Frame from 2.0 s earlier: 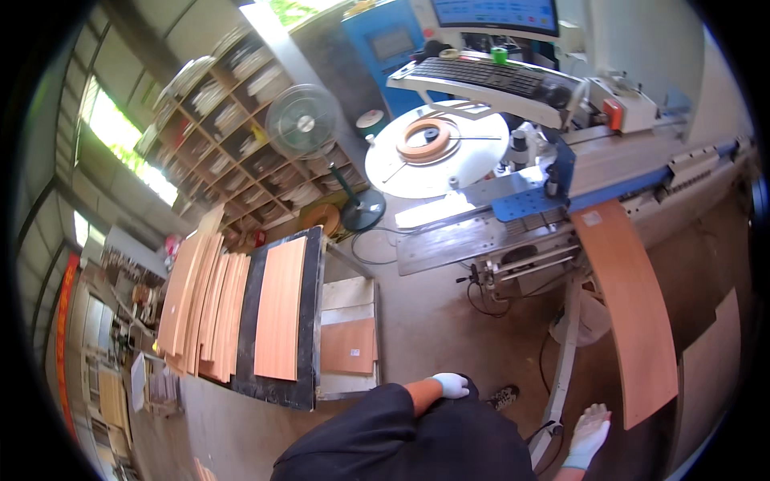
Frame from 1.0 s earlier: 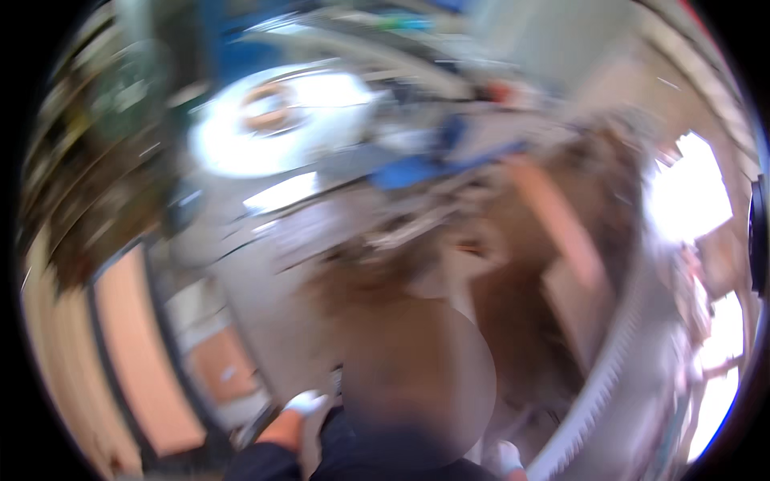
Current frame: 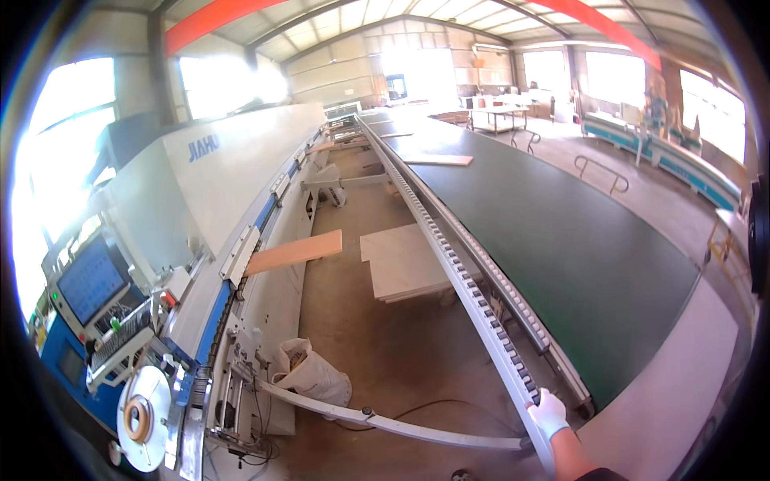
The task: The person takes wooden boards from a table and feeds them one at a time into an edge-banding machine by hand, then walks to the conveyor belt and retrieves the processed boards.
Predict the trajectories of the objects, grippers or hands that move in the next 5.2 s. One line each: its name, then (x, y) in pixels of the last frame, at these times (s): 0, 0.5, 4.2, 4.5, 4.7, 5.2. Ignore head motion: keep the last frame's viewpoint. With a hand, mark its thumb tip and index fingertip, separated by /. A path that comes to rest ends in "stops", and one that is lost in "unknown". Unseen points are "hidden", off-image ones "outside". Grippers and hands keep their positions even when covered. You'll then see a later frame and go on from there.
right hand: (530, 404)/(543, 394) (523, 406)/(538, 387) (520, 410)/(524, 398) (521, 407)/(527, 392) (524, 405)/(526, 395) (515, 401)/(522, 393)

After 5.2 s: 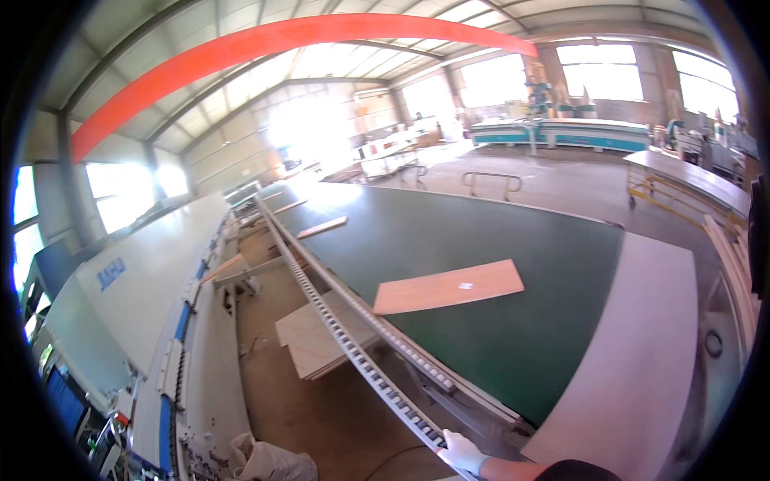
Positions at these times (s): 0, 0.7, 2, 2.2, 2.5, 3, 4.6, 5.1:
wide wooden board with label: (450, 287) (450, 287) (450, 287) (450, 287) (585, 366) (572, 386) (491, 407) (487, 407)
left hand: outside outside/(467, 459) outside outside outside outside unknown
right hand: (442, 447)/(451, 436) (457, 443)/(452, 436) (589, 415)/(586, 414) (591, 413)/(585, 412) (587, 405)/(577, 405) (598, 426)/(588, 425) (600, 387)/(581, 378) (600, 387)/(579, 374)

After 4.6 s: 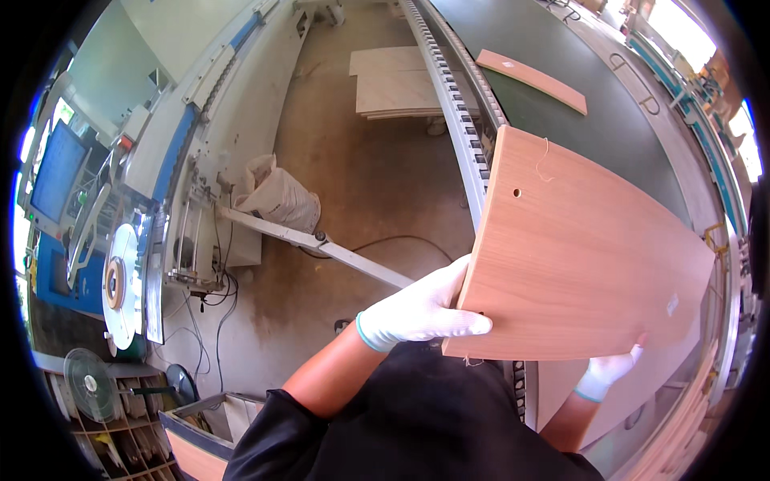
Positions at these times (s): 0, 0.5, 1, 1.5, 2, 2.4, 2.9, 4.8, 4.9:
wide wooden board with label: (584, 259) (584, 256) (606, 230) (382, 135) (253, 241) (220, 319) (233, 316) (265, 47) (265, 47)
right hand: (643, 328)/(635, 303) (648, 329)/(642, 298) (613, 306)/(609, 270) (432, 284)/(437, 250) (292, 276)/(297, 264) (298, 291)/(310, 278) (319, 266)/(330, 266) (329, 290)/(337, 281) (349, 312)/(356, 301)

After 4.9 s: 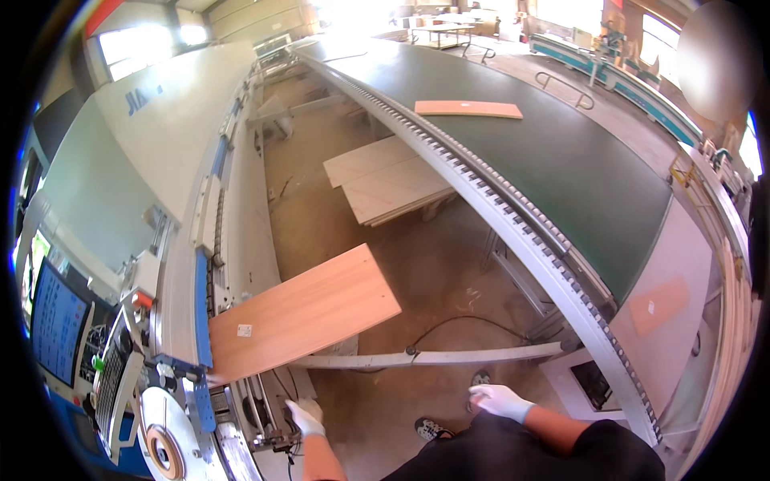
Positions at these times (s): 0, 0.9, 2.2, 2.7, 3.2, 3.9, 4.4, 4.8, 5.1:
narrow wooden board with label: (658, 305) (693, 295) (689, 303) (657, 272) (463, 345) (327, 448) (282, 421) (279, 369) (278, 332)
left hand: (298, 397)/(311, 397) (451, 406)/(448, 407) (512, 379)/(504, 381) (512, 302)/(524, 302) (445, 363)/(446, 345) (323, 452)/(323, 442) (284, 429)/(292, 421) (271, 396)/(281, 389) (264, 366)/(275, 357)
right hand: (479, 396)/(478, 385) (632, 342)/(640, 338) (682, 325)/(679, 324) (679, 353)/(670, 339) (595, 319)/(573, 324) (454, 365)/(443, 373) (404, 383)/(395, 385) (390, 350)/(382, 352) (379, 320)/(372, 320)

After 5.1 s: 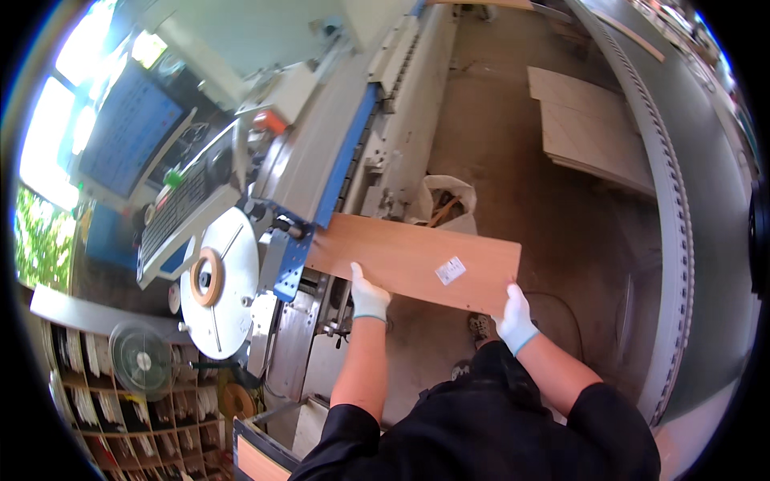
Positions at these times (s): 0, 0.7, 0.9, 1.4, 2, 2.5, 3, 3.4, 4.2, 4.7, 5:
narrow wooden board with label: (415, 261) (740, 310) stops
medium wooden board with label: (657, 455) (657, 455) (657, 455) (657, 455) (645, 469) (632, 473) (632, 474) (648, 480) (651, 473) (675, 447) (704, 351)
left hand: (352, 258)/(369, 250) (414, 389)/(410, 386) (420, 363)/(414, 358) (518, 383)/(514, 377) (558, 400)/(550, 395) (555, 402)/(544, 399) (543, 403)/(537, 404) (652, 411)/(644, 417) (644, 471)/(647, 459) (586, 430)/(585, 419) (568, 425)/(573, 385)
right hand: (509, 278)/(499, 270) (551, 389)/(552, 379) (608, 423)/(617, 412) (629, 446)/(634, 447) (594, 478)/(596, 478) outside outside outside (636, 475)/(640, 463) (677, 450)/(682, 429) (684, 406)/(685, 378)

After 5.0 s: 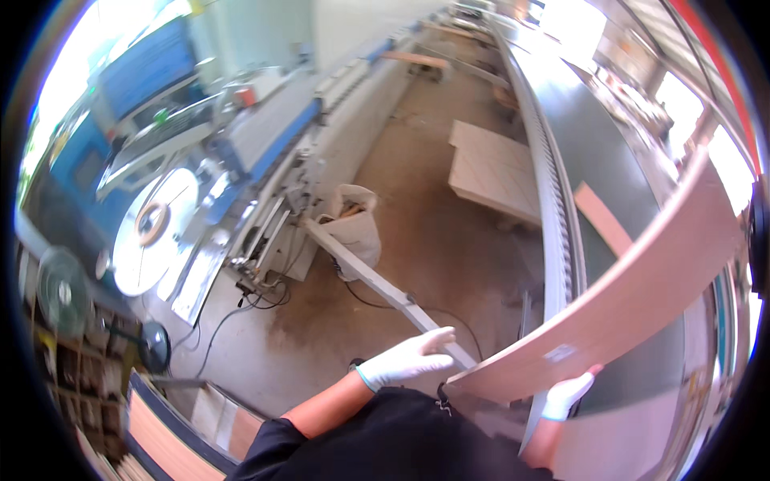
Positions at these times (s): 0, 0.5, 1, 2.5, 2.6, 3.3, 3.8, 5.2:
medium wooden board with label: (608, 313) (354, 288) (271, 315) (334, 222) (340, 221) (389, 166) stops
long wooden board with label: (604, 219) (604, 219) (604, 219) (604, 219) (604, 219) (604, 219) (604, 219) (564, 476)
left hand: (450, 357)/(452, 328) (330, 309)/(347, 296) (240, 318)/(258, 311) (266, 223)/(282, 224) (271, 222)/(287, 224) (310, 383)/(305, 381) (370, 317)/(368, 322) (432, 401)/(424, 398)
right hand: (602, 367)/(595, 347) (457, 306)/(468, 307) (380, 306)/(386, 302) (451, 266)/(446, 261) (453, 265)/(449, 260) (465, 367)/(467, 359) (557, 462)/(562, 459) outside

